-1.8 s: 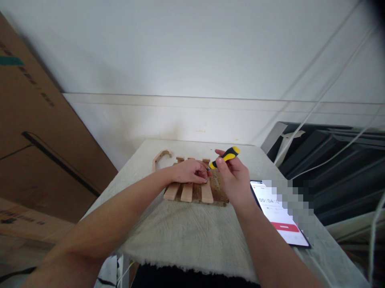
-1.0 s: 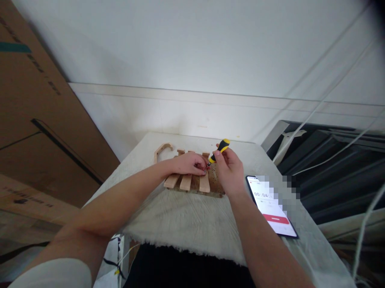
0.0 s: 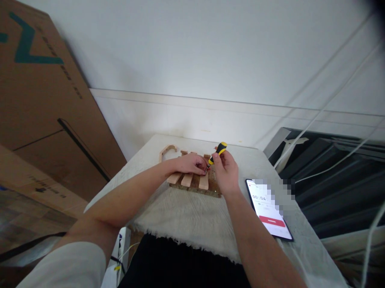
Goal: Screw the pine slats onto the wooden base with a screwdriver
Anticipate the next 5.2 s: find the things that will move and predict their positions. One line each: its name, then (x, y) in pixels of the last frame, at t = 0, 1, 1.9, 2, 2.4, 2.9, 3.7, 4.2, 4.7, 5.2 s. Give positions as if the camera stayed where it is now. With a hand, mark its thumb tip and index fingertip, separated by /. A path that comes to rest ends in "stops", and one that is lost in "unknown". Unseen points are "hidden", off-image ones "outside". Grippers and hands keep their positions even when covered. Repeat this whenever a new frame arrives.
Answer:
yellow and black screwdriver: (217, 154) (217, 153) (215, 154) (214, 154) (215, 154) (209, 153) (214, 154) stops
right hand: (215, 154)/(212, 154) (216, 153)/(213, 152) (211, 155)/(210, 154) (211, 154)/(210, 154) (210, 157)/(208, 155) (211, 158)/(206, 155) (207, 159)/(214, 156) (213, 155)/(212, 151) (209, 157)/(210, 154) (207, 158)/(211, 156)

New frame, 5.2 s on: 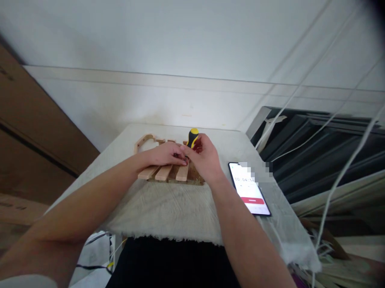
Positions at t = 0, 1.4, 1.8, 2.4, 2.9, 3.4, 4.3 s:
yellow and black screwdriver: (191, 142) (182, 139) (184, 139) stops
right hand: (183, 146)/(188, 143) (182, 146)/(180, 141) (180, 147)/(182, 142) (183, 146)/(182, 143) (179, 147)/(187, 146) (179, 147)/(187, 147) (186, 145)/(187, 140)

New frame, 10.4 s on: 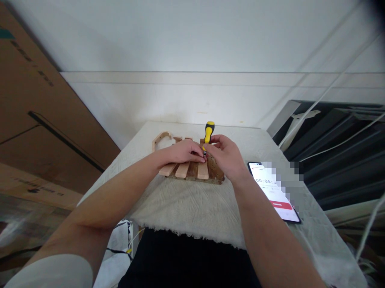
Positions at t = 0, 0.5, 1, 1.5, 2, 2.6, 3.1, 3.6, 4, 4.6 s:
yellow and black screwdriver: (208, 136) (210, 137) (210, 138) (213, 139) stops
left hand: (204, 162)/(204, 164) (204, 162)/(204, 164) (203, 161)/(203, 163) (202, 162)/(203, 164) (198, 162)/(200, 166) (200, 161)/(200, 165) (199, 156)/(200, 162) (197, 154)/(202, 158) (197, 153)/(204, 157) (202, 161)/(201, 162)
right hand: (204, 143)/(205, 140) (202, 145)/(206, 143) (201, 146)/(207, 144) (202, 145)/(211, 142) (204, 143)/(212, 144) (202, 145)/(208, 144) (205, 142)/(211, 146) (203, 144)/(211, 146) (206, 143)/(209, 143) (205, 145)/(212, 148)

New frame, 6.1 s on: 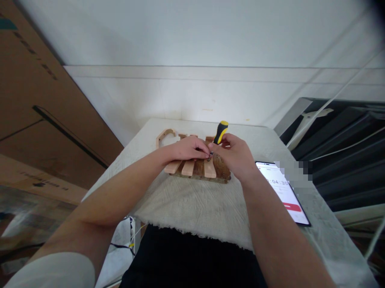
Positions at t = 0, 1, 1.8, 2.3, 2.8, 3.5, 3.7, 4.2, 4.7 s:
yellow and black screwdriver: (218, 136) (215, 135) (221, 138) (214, 135) (216, 136) (226, 140) (223, 139) (214, 136) (209, 141)
right hand: (209, 144)/(213, 143) (214, 144)/(211, 136) (209, 142)/(218, 143) (213, 141)/(209, 137) (211, 140)/(216, 136) (218, 144)/(218, 136) (213, 143)/(217, 143) (215, 142)/(216, 141) (209, 145)/(212, 135)

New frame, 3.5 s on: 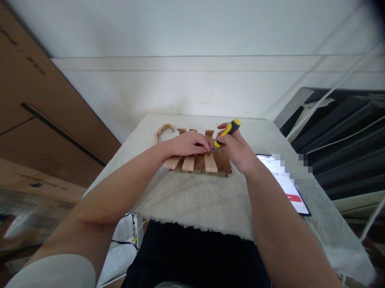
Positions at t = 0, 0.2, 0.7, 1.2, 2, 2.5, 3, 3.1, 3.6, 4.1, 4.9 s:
yellow and black screwdriver: (227, 134) (223, 132) (214, 130) (209, 135) (219, 128) (219, 129) (220, 129) (219, 129) (219, 131) (218, 130) (221, 130)
right hand: (218, 138)/(218, 129) (213, 137)/(217, 136) (215, 136)/(216, 134) (209, 138)/(212, 129) (215, 134)/(214, 130) (212, 138)/(215, 134) (210, 138)/(211, 135) (212, 138)/(209, 136) (209, 141)/(214, 138) (208, 141)/(209, 137) (212, 137)/(210, 138)

